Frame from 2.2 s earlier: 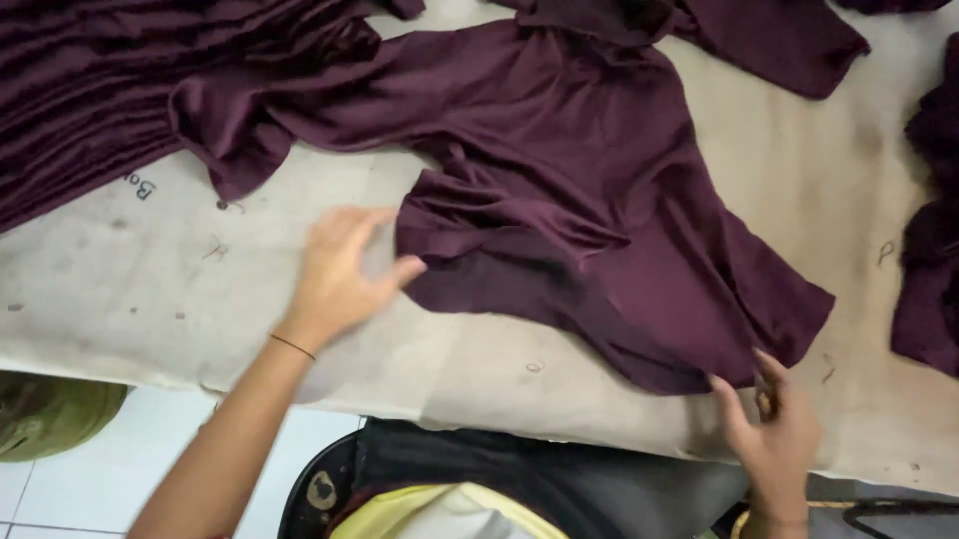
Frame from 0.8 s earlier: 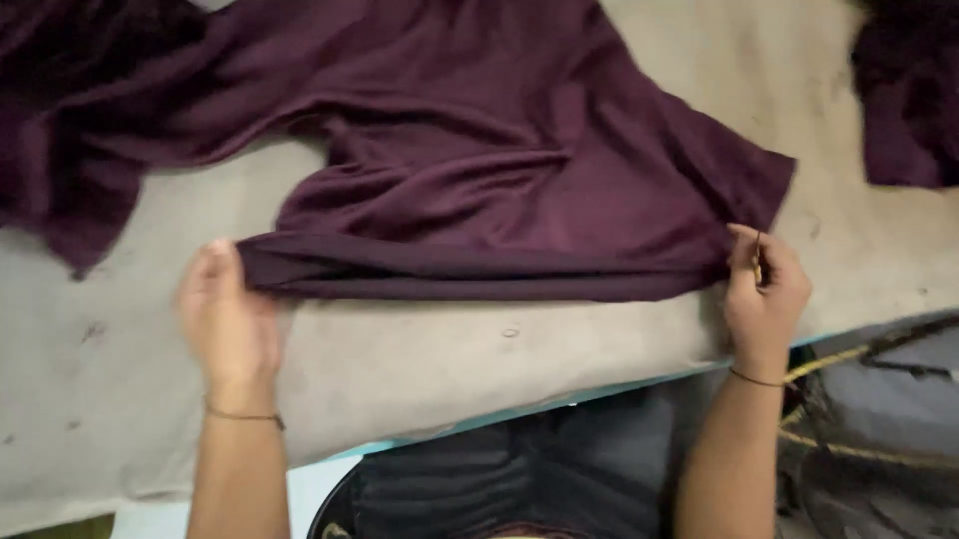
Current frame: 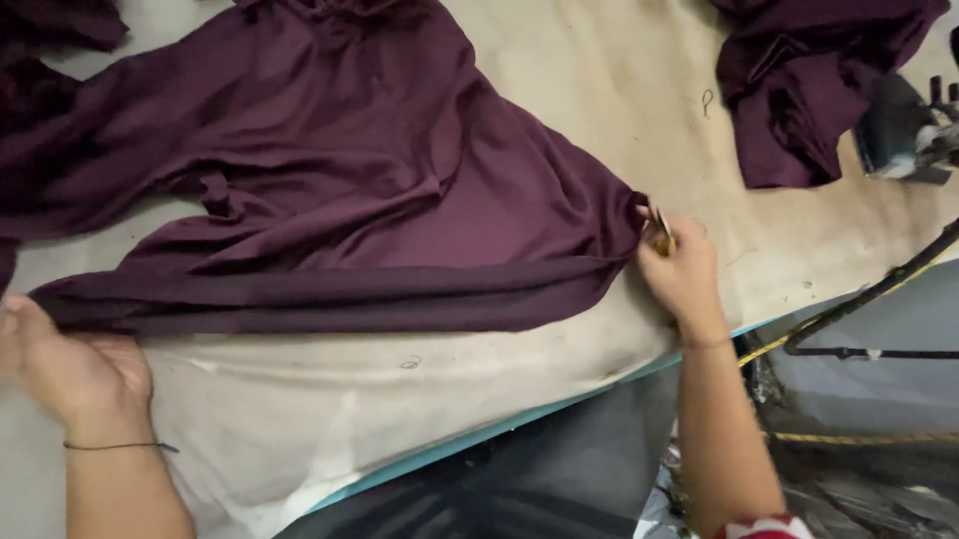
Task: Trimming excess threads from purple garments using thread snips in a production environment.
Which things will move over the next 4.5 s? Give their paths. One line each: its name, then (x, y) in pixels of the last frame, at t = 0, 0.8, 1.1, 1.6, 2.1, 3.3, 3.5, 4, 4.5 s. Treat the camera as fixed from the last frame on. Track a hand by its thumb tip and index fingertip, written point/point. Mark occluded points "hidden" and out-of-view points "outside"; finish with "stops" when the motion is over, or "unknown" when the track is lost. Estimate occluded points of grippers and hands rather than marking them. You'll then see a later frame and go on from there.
purple satin blouse: (352, 172) (335, 169) (342, 151) (340, 156) (337, 150) (324, 161) (334, 148) (338, 259) (348, 264)
yellow thread snips: (662, 234) (669, 188) (662, 180) (664, 173) (668, 175) (678, 169) (694, 172) (694, 281) (684, 69)
left hand: (16, 296)/(25, 288) (8, 258)/(20, 248) (33, 229)/(45, 240) (30, 235)/(51, 263) (31, 239)/(38, 252) (307, 375)/(276, 276) (261, 287)/(169, 204) (148, 418)/(134, 418) (172, 268)/(143, 310)
right hand: (639, 235)/(660, 228) (664, 194)/(688, 186) (678, 202)/(690, 191) (679, 204)/(694, 194) (682, 203)/(695, 193) (673, 192)/(689, 187) (670, 194)/(681, 185) (684, 312)/(660, 311) (582, 169)/(605, 136)

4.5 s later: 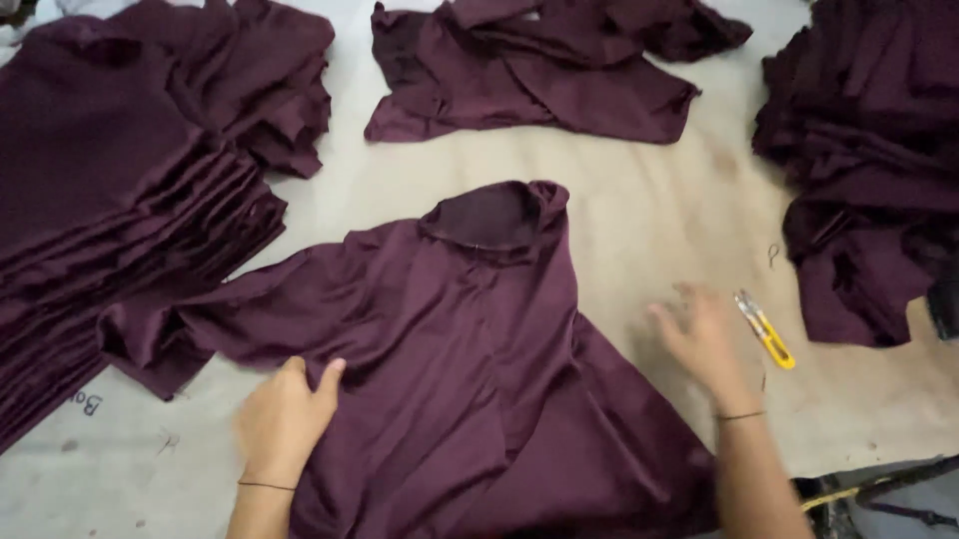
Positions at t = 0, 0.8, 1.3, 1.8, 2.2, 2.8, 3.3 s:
purple satin blouse: (465, 374) (467, 349) (462, 363) (462, 373) (471, 370) (480, 424) (494, 218)
left hand: (339, 358)/(310, 385) (419, 182)/(408, 175) (377, 190)/(358, 190) (260, 405)/(258, 410) (279, 387)/(269, 406) (131, 321)/(84, 253) (145, 309)/(77, 215)
right hand: (658, 310)/(681, 284) (537, 193)/(545, 188) (528, 212)/(551, 208) (624, 335)/(624, 337) (658, 341)/(674, 344) (830, 300)/(834, 230) (892, 308)/(912, 270)

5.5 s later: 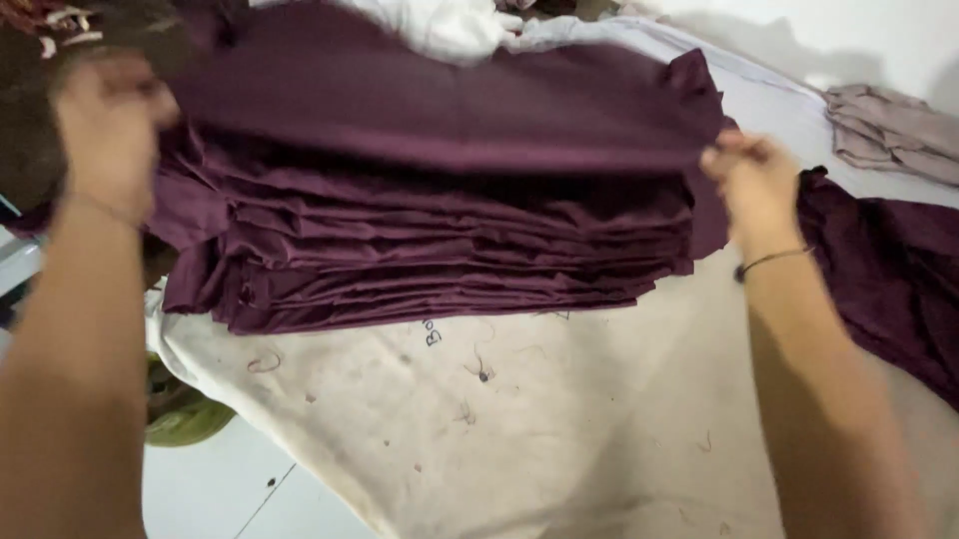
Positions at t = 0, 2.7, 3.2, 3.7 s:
purple satin blouse: (442, 97) (516, 142) stops
purple satin blouse: (892, 277) (892, 277) (937, 332) (943, 424)
right hand: (716, 160)/(729, 136) outside outside outside

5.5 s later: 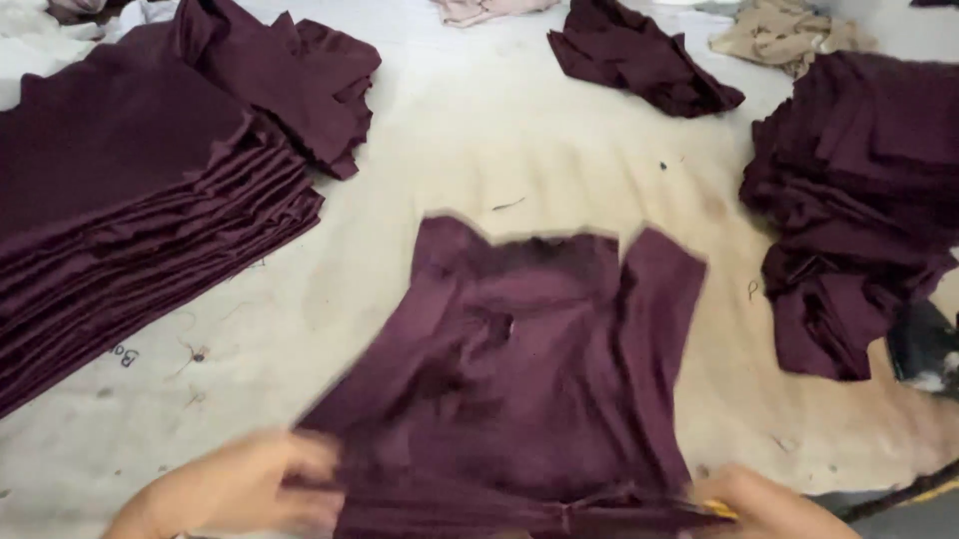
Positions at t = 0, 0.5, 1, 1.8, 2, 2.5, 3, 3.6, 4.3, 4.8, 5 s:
purple satin blouse: (517, 382) (521, 229) (539, 128) (487, 298) (480, 286) (482, 260) (488, 255) (487, 255) (483, 248) (486, 245) (488, 241)
yellow thread snips: (715, 509) (822, 75) (743, 216) (646, 389) (540, 352) (552, 278) (562, 288) (550, 302) (573, 294) (571, 293) (586, 302)
left hand: (327, 449)/(354, 431) (311, 83)/(299, 77) (240, 158)/(240, 88) (445, 374)/(448, 344) (476, 345)/(477, 332) (488, 274)/(499, 263) (492, 292)/(500, 279) (485, 288)/(487, 283) (491, 278)/(490, 293) (532, 304)/(532, 307) (533, 299)/(541, 303)
right hand: (666, 514)/(671, 505) (799, 112)/(823, 115) unknown

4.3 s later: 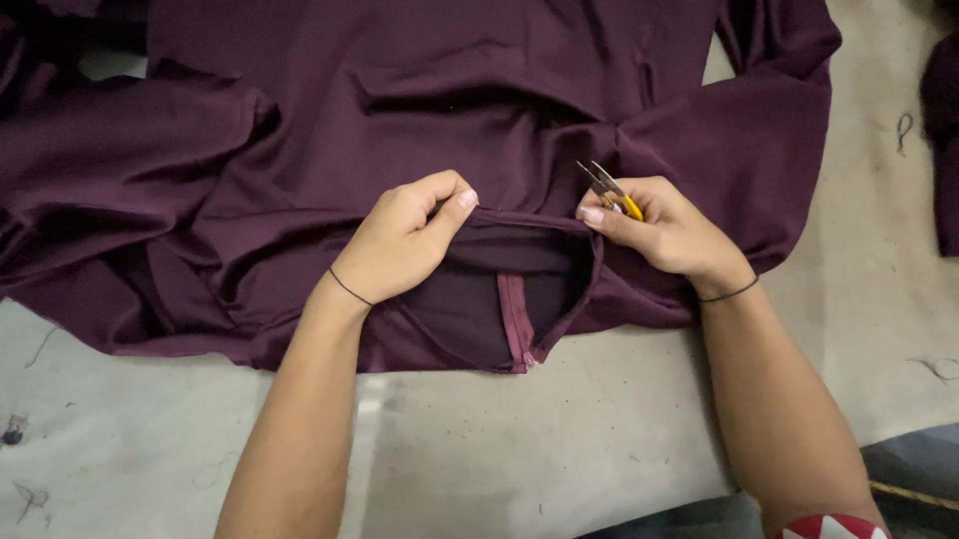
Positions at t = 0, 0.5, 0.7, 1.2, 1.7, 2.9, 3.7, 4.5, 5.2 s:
purple satin blouse: (442, 135) (445, 134) (447, 129) (454, 123) (461, 113) (463, 116) (457, 119) (449, 135) (456, 134)
yellow thread snips: (614, 195) (621, 204) (659, 228) (662, 228) (683, 237) (651, 260) (713, 203) (631, 230) (659, 191)
left hand: (466, 196)/(469, 223) (554, 252)/(555, 256) (558, 247)/(572, 251) (579, 256)/(595, 263) (580, 252)/(597, 254) (578, 254)/(598, 258) (559, 233)/(583, 242) (546, 215)/(563, 207) (407, 307)/(408, 315)
right hand: (582, 214)/(579, 224) (578, 227)/(579, 246) (596, 256)/(596, 224) (598, 264)/(597, 252) (663, 254)/(634, 211) (634, 271)/(633, 254) (653, 208)/(649, 206) (573, 258)/(588, 237) (598, 224)/(609, 213)

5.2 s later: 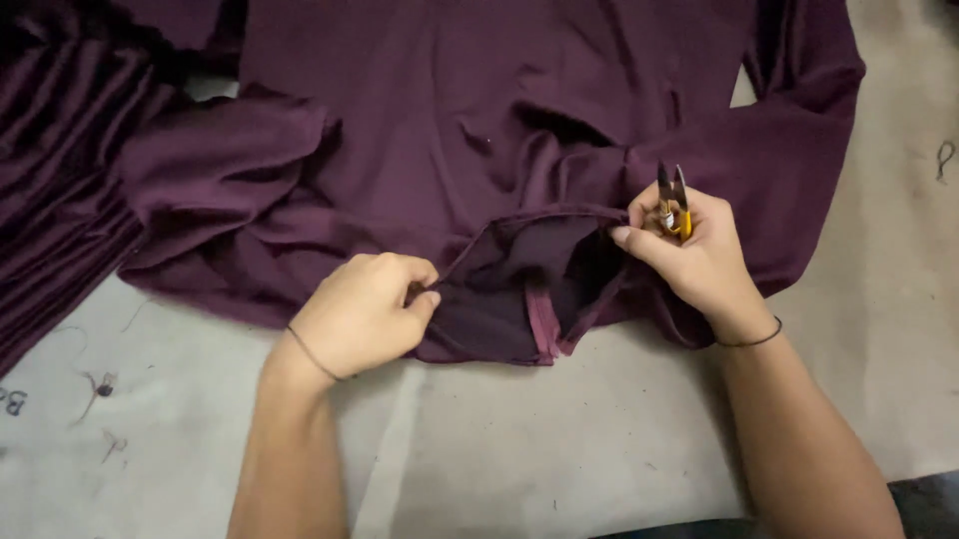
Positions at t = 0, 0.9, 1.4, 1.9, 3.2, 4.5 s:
purple satin blouse: (487, 150) (483, 155) (481, 163) (491, 164) (494, 164) (416, 176)
yellow thread snips: (674, 207) (666, 229) (701, 179) (760, 168) (647, 289) (663, 198)
left hand: (434, 301)/(435, 310) (422, 331)/(428, 347) (417, 320)/(389, 344) (441, 315)/(451, 298) (507, 190)/(478, 163) (451, 178)/(475, 230)
right hand: (616, 236)/(627, 226) (630, 257)/(628, 247) (649, 208)/(663, 221) (716, 158)/(734, 197) (613, 308)/(667, 298) (544, 233)/(643, 266)

